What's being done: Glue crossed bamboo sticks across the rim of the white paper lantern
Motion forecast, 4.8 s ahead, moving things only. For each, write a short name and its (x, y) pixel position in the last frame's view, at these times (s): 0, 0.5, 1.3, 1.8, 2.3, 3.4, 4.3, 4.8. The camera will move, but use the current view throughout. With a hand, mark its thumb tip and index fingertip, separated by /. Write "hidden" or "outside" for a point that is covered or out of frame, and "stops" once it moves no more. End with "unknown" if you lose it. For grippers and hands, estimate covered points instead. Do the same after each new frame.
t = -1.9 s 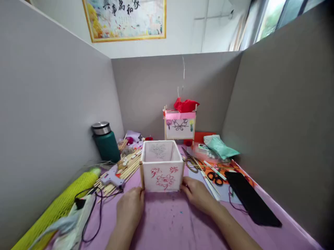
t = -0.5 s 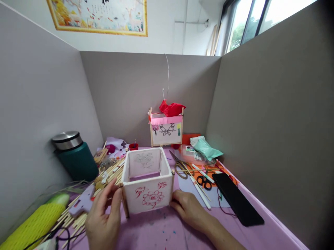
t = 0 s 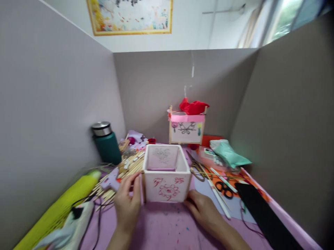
lavender hot glue gun: (111, 181) (111, 181) (108, 182) (115, 173) (119, 182) (120, 242) (117, 234) (117, 234)
bundle of thin silver wire: (94, 168) (94, 168) (94, 168) (94, 168) (108, 166) (127, 200) (81, 150) (89, 169)
left hand: (140, 179)/(140, 174) (139, 191)/(142, 195) (118, 189)/(120, 184) (120, 180)/(118, 176) (112, 191)/(113, 185) (102, 249)/(114, 234) (68, 175)/(74, 171) (79, 188)/(74, 186)

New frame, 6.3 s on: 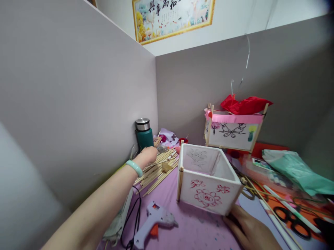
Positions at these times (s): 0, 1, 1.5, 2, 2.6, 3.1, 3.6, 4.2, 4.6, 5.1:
thin bamboo stick: hidden (161, 152) (183, 148) (221, 189) (227, 194) (212, 156) (208, 157) (208, 159) (208, 159) (213, 160)
left hand: (157, 160)/(155, 157) (161, 155)/(156, 158) (174, 154)/(170, 159) (197, 174)/(195, 178) (220, 180)/(220, 180) (181, 142)/(182, 139) (184, 146)/(187, 142) (185, 143)/(185, 143) (185, 141)/(184, 142) (192, 140)/(196, 140)
right hand: (226, 216)/(230, 221) (227, 217)/(225, 218) (229, 217)/(227, 219) (285, 220)/(266, 201) (249, 217)/(242, 223) (236, 169)/(235, 179) (228, 164)/(233, 175) (228, 167)/(234, 177) (228, 166)/(233, 177) (228, 169)/(232, 176)

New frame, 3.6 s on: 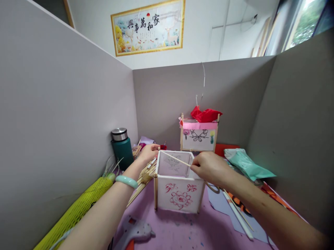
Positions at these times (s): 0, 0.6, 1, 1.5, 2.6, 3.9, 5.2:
thin bamboo stick: (180, 161) (180, 163) (180, 163) (183, 163) (187, 168) (184, 166) (186, 166)
left hand: (161, 153)/(164, 149) (161, 150)/(162, 150) (162, 148)/(161, 150) (166, 147)/(170, 146) (190, 167)/(193, 173) (197, 179)/(204, 178) (198, 176)/(197, 178)
right hand: (194, 166)/(198, 174) (194, 168)/(199, 176) (194, 167)/(198, 176) (194, 169)/(197, 175) (210, 179)/(212, 185) (211, 183)/(211, 184) (213, 182)/(213, 186)

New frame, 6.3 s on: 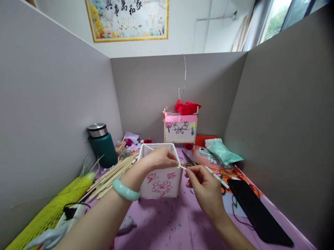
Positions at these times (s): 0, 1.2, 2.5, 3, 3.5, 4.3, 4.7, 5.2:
thin bamboo stick: (166, 158) (162, 168) (162, 224) (161, 224) (160, 225) (129, 245) (139, 244) (140, 237)
gold-handled scissors: (189, 160) (189, 160) (194, 168) (212, 197) (217, 209) outside outside outside
left hand: (176, 164)/(176, 167) (188, 170)/(189, 177) (180, 227)/(183, 231) (184, 228)/(182, 232) (182, 226)/(183, 233) (158, 216)/(164, 225) (171, 218)/(175, 226) (175, 217)/(179, 224)
right hand: (188, 170)/(188, 173) (211, 159)/(205, 161) (189, 164)/(192, 166) (219, 215)/(216, 192) (217, 241)/(220, 209) outside/(190, 244) outside outside/(182, 240)

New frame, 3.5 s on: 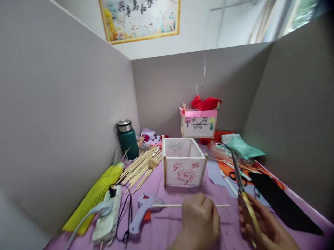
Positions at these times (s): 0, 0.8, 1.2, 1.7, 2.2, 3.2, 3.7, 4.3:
thin bamboo stick: (190, 206) (177, 211) (186, 210) (184, 207) (187, 212) (183, 208) (182, 204) (180, 212)
gold-handled scissors: (243, 196) (271, 246) (260, 248) (251, 234) (241, 228) (236, 225) (233, 217) (229, 220)
left hand: (212, 208)/(213, 213) (198, 193)/(202, 200) (210, 194)/(213, 201) (212, 194)/(215, 200) (218, 200)/(222, 209) (210, 197)/(213, 199) (210, 194)/(212, 195) (209, 193)/(211, 209)
right hand: (246, 222)/(245, 198) outside/(223, 218) outside/(216, 222) outside/(218, 213) (218, 231)/(212, 215) (218, 225)/(211, 213) (220, 222)/(218, 221) (215, 223)/(208, 211)

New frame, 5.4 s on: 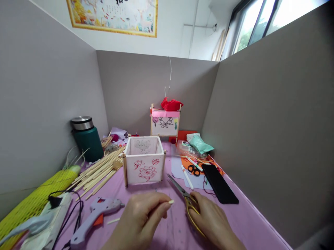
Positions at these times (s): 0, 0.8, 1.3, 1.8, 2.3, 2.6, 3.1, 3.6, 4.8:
thin bamboo stick: (141, 212) hidden hidden (125, 185) (145, 131) (142, 135) (144, 141) (144, 142) (146, 145)
gold-handled scissors: (188, 199) (185, 197) (178, 191) stops
left hand: (166, 205)/(171, 211) (140, 176)/(141, 194) (133, 173)/(134, 191) (121, 162)/(126, 160) (112, 157)/(117, 155) (121, 169)/(120, 163) (125, 165)/(124, 163) stops
right hand: (193, 206)/(190, 203) (190, 192)/(189, 192) (134, 208)/(131, 209) unknown

